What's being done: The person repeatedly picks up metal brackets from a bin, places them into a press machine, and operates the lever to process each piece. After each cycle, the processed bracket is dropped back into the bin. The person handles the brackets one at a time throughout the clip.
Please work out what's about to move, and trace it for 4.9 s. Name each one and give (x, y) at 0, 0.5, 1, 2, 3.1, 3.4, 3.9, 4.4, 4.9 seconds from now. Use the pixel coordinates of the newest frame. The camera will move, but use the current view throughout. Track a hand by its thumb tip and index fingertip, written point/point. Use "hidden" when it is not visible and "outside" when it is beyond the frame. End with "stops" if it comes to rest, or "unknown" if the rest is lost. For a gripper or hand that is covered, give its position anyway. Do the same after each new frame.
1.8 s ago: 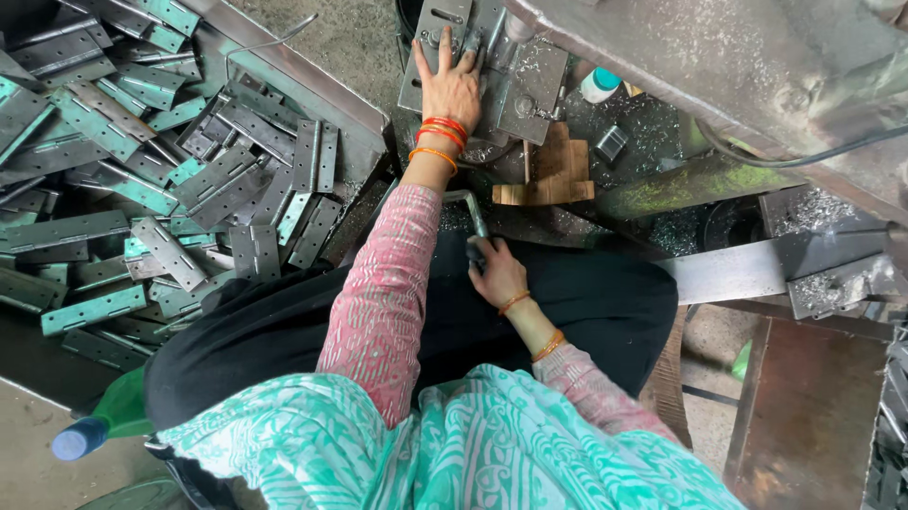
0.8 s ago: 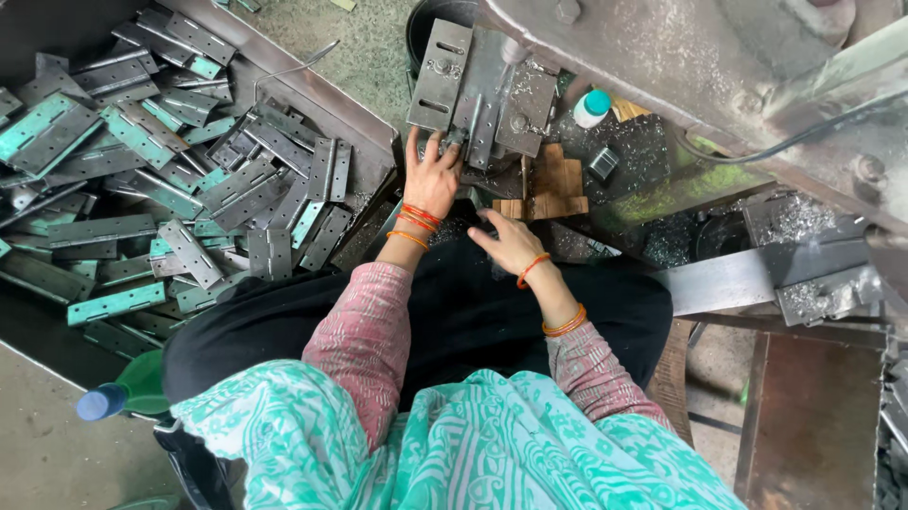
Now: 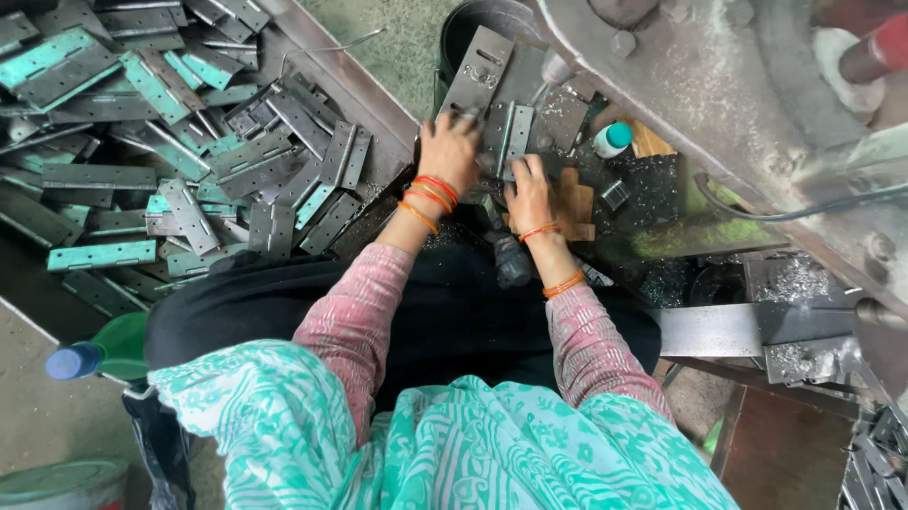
metal press lever with black grip: (495, 220) (495, 227) (495, 203) (494, 221) (488, 230) (485, 213) (468, 212) (473, 208) (493, 208)
steel hinge bracket: (508, 139) (518, 109) (518, 101) (523, 85) (534, 64) (503, 66) (503, 66) (503, 66) hidden
steel hinge bracket: (346, 156) (346, 156) (346, 156) (346, 156) (346, 156) (346, 156) (335, 148) (339, 145) (409, 90)
left hand: (482, 164)/(479, 125) (491, 145)/(499, 133) (490, 144)/(502, 127) (499, 120)/(501, 116) (520, 93)/(518, 86) (486, 117)/(491, 90) (326, 177)/(314, 152) (334, 170)/(314, 143) (392, 119)/(363, 87)
right hand: (508, 180)/(506, 157) (482, 263)/(491, 236) (489, 242)/(497, 220) (483, 263)/(489, 236) (478, 263)/(481, 241) (477, 255)/(485, 226) (469, 245)/(473, 225) (471, 245)/(474, 229) (487, 246)/(494, 225)

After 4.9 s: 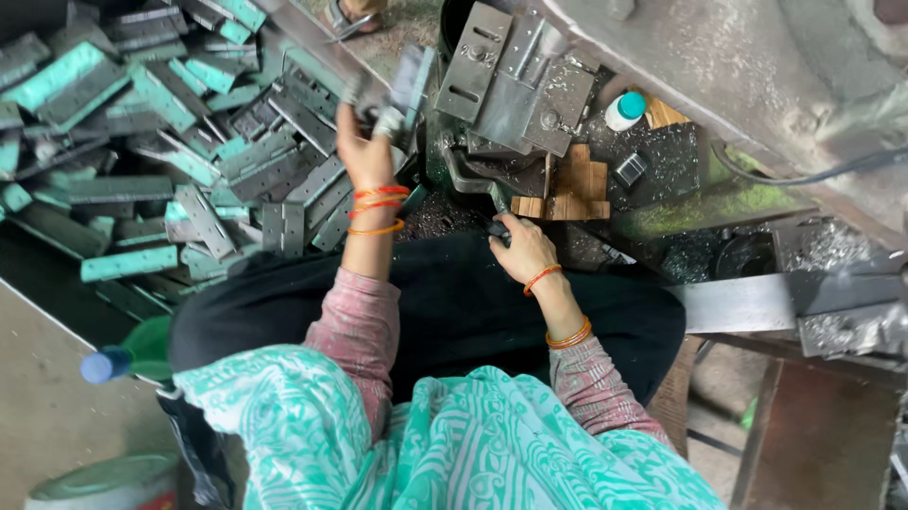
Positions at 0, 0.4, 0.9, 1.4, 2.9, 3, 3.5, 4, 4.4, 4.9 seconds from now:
metal press lever with black grip: (498, 201) (514, 192) (507, 197) (500, 193) (493, 218) (492, 221) (495, 200) (490, 202) (500, 205) (500, 205)
steel hinge bracket: (407, 92) (519, 103) (521, 103) (523, 91) (536, 52) (539, 56) (525, 77) (503, 125) (530, 147) (513, 114)
left hand: (392, 122)/(362, 92) (504, 147)/(499, 108) (493, 141)/(500, 130) (500, 127)/(501, 115) (513, 94)/(516, 75) (514, 91)/(515, 74) (502, 132)/(500, 123) (486, 159)/(484, 148) (488, 143)/(486, 127) (492, 163)/(490, 129)
right hand: (493, 239)/(499, 218) (505, 236)/(512, 214) (501, 244)/(510, 224) (503, 237)/(508, 219) (487, 259)/(489, 234) (484, 263)/(486, 239) (496, 239)/(502, 219) (489, 233)/(500, 213) (547, 167)/(554, 152) (507, 166)/(504, 146)

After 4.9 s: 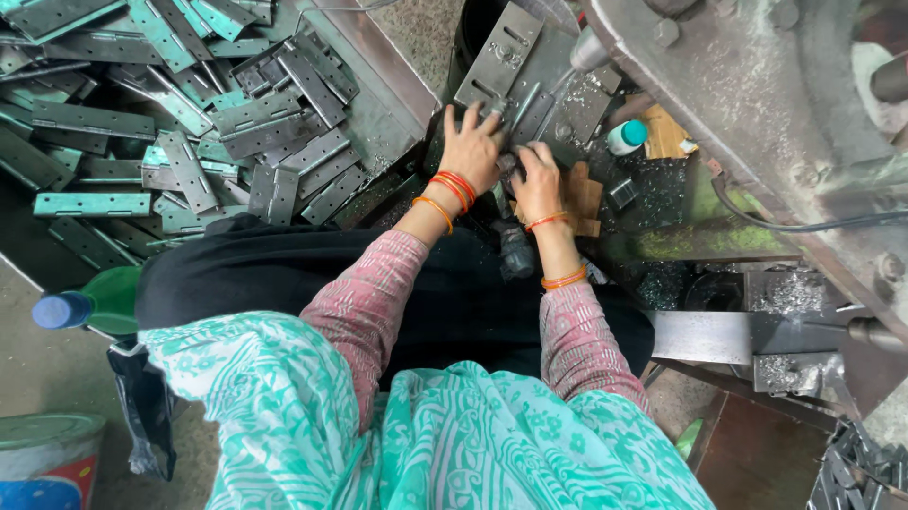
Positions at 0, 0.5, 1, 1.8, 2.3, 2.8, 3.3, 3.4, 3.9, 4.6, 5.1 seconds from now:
metal press lever with black grip: (502, 205) (490, 223) (489, 214) (496, 213) (489, 217) (474, 202) (469, 201) (471, 203) (491, 197) (499, 196) (489, 213)
steel hinge bracket: (524, 116) (535, 101) (535, 84) (555, 65) (559, 50) (540, 50) (540, 50) (540, 50) (540, 50) hidden hidden
steel hinge bracket: (333, 195) (333, 195) (333, 195) (333, 195) (333, 195) (333, 195) (324, 180) (330, 177) (428, 79) (525, 116) (531, 92)
left hand: (497, 162)/(501, 127) (502, 138)/(509, 125) (513, 116)/(507, 113) (524, 113)/(530, 93) (532, 89)/(532, 70) (452, 119)/(454, 86) (310, 160)/(307, 138) (310, 162)/(310, 139) (407, 101)/(412, 52) (491, 155)/(503, 128) (504, 132)/(504, 121)
right hand: (513, 169)/(514, 148) (472, 264)/(481, 237) (475, 257)/(483, 232) (478, 263)/(485, 236) (477, 255)/(482, 233) (477, 234)/(482, 216) (468, 234)/(475, 216) (469, 236)/(476, 218) (481, 232)/(489, 215) (483, 235)/(495, 213) (466, 256)/(473, 233)

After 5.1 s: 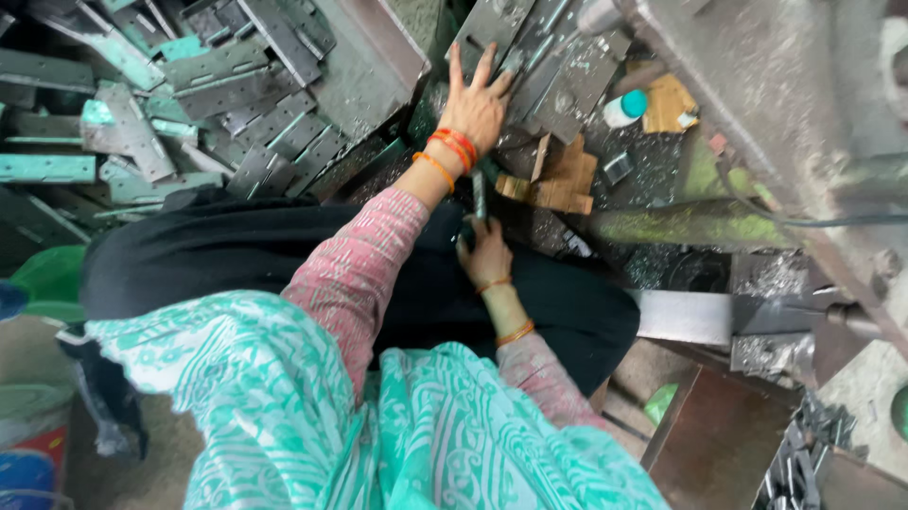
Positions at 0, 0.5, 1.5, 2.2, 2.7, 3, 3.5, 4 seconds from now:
metal press lever with black grip: (480, 195) (474, 204) (488, 174) (486, 180) (480, 183) (485, 187) (485, 187) (484, 178)
steel hinge bracket: (529, 65) (536, 46) (549, 29) (536, 50) (507, 90) (511, 117) (517, 101) (524, 71)
left hand: (499, 108)/(499, 96) (510, 83)/(512, 58) (522, 69)/(520, 56) (500, 107)/(498, 93) (481, 129)/(479, 119) (473, 128)/(476, 109) (473, 94)/(480, 42) (486, 114)/(495, 99)
right hand: (454, 240)/(463, 216) (455, 242)/(462, 218) (481, 218)/(493, 194) (477, 215)/(486, 196) (470, 214)/(480, 197) (520, 167)/(529, 148) (529, 143)/(533, 134) (476, 226)/(490, 196)

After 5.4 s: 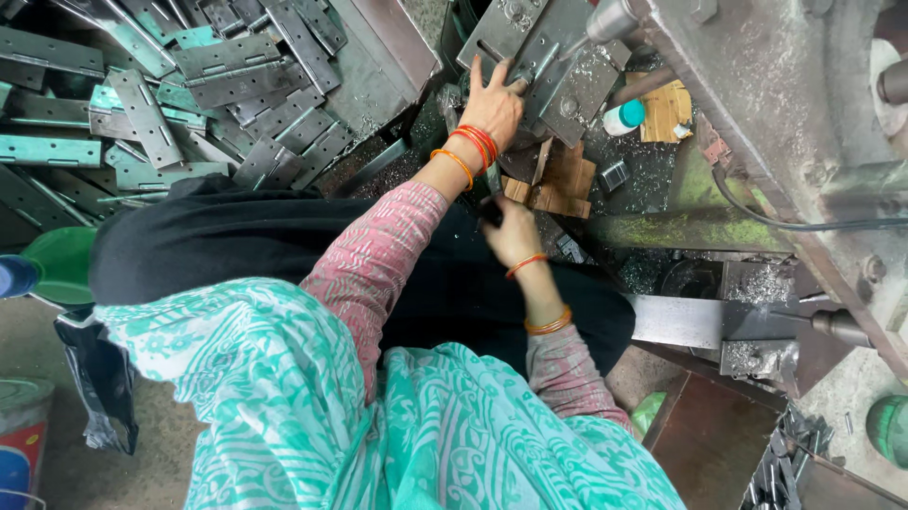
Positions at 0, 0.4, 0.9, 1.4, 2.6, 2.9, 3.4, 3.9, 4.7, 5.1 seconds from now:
steel hinge bracket: (542, 69) (542, 66) (547, 62) (551, 63) (555, 48) (553, 43) (556, 52) (566, 40) (564, 38) (576, 40)
left hand: (506, 115)/(509, 107) (512, 114)/(514, 98) (512, 118)/(516, 101) (517, 114)/(521, 97) (523, 89)/(527, 79) (524, 85)/(523, 77) (510, 108)/(510, 101) (527, 81)/(528, 73) stops

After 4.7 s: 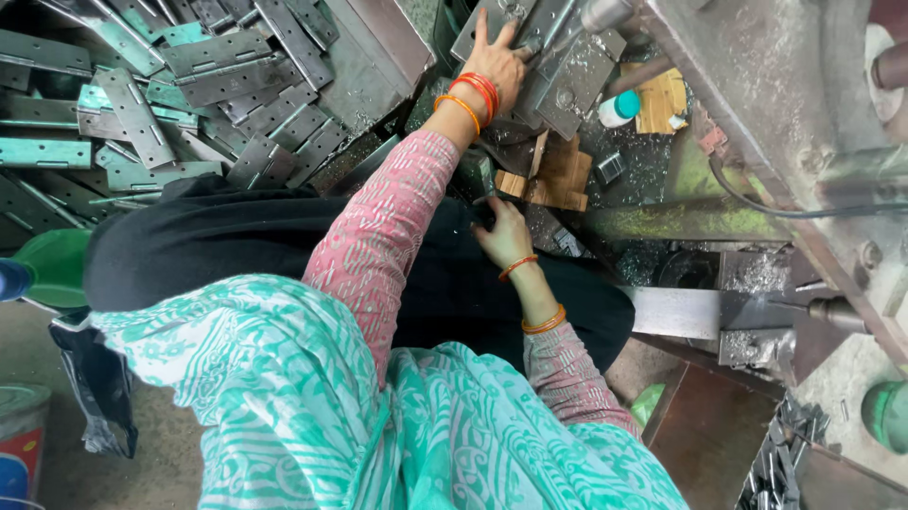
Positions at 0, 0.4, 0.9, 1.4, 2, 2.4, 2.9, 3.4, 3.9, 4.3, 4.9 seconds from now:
metal press lever with black grip: (487, 178) (490, 191) (484, 179) (488, 176) (469, 197) (457, 178) (461, 177) (473, 179) (480, 179) (477, 178) (473, 187)
steel hinge bracket: (553, 34) (565, 36) (554, 26) (555, 14) (536, 21) (536, 21) (536, 21) (536, 21) hidden hidden hidden
steel hinge bracket: (261, 164) (261, 164) (261, 164) (261, 164) (261, 164) (231, 172) (234, 169) (296, 69) (523, 88) (523, 73) (531, 46)
left hand: (510, 81)/(514, 69) (512, 80)/(519, 69) (518, 78)/(516, 66) (525, 63)/(525, 49) (444, 111)/(454, 64) (283, 131)/(278, 121) (263, 129)/(256, 125) (311, 84)/(315, 57) (481, 131)/(503, 117) (475, 108)/(489, 97) (500, 88)/(495, 82)
right hand: (479, 222)/(484, 199) (477, 228)/(482, 207) (479, 221)/(479, 200) (480, 219)/(482, 196) (457, 239)/(461, 216) (456, 217)/(458, 197) (457, 217)/(461, 197) (461, 217)/(467, 195) (468, 215)/(475, 195) (464, 225)/(476, 201) (458, 229)/(468, 205)

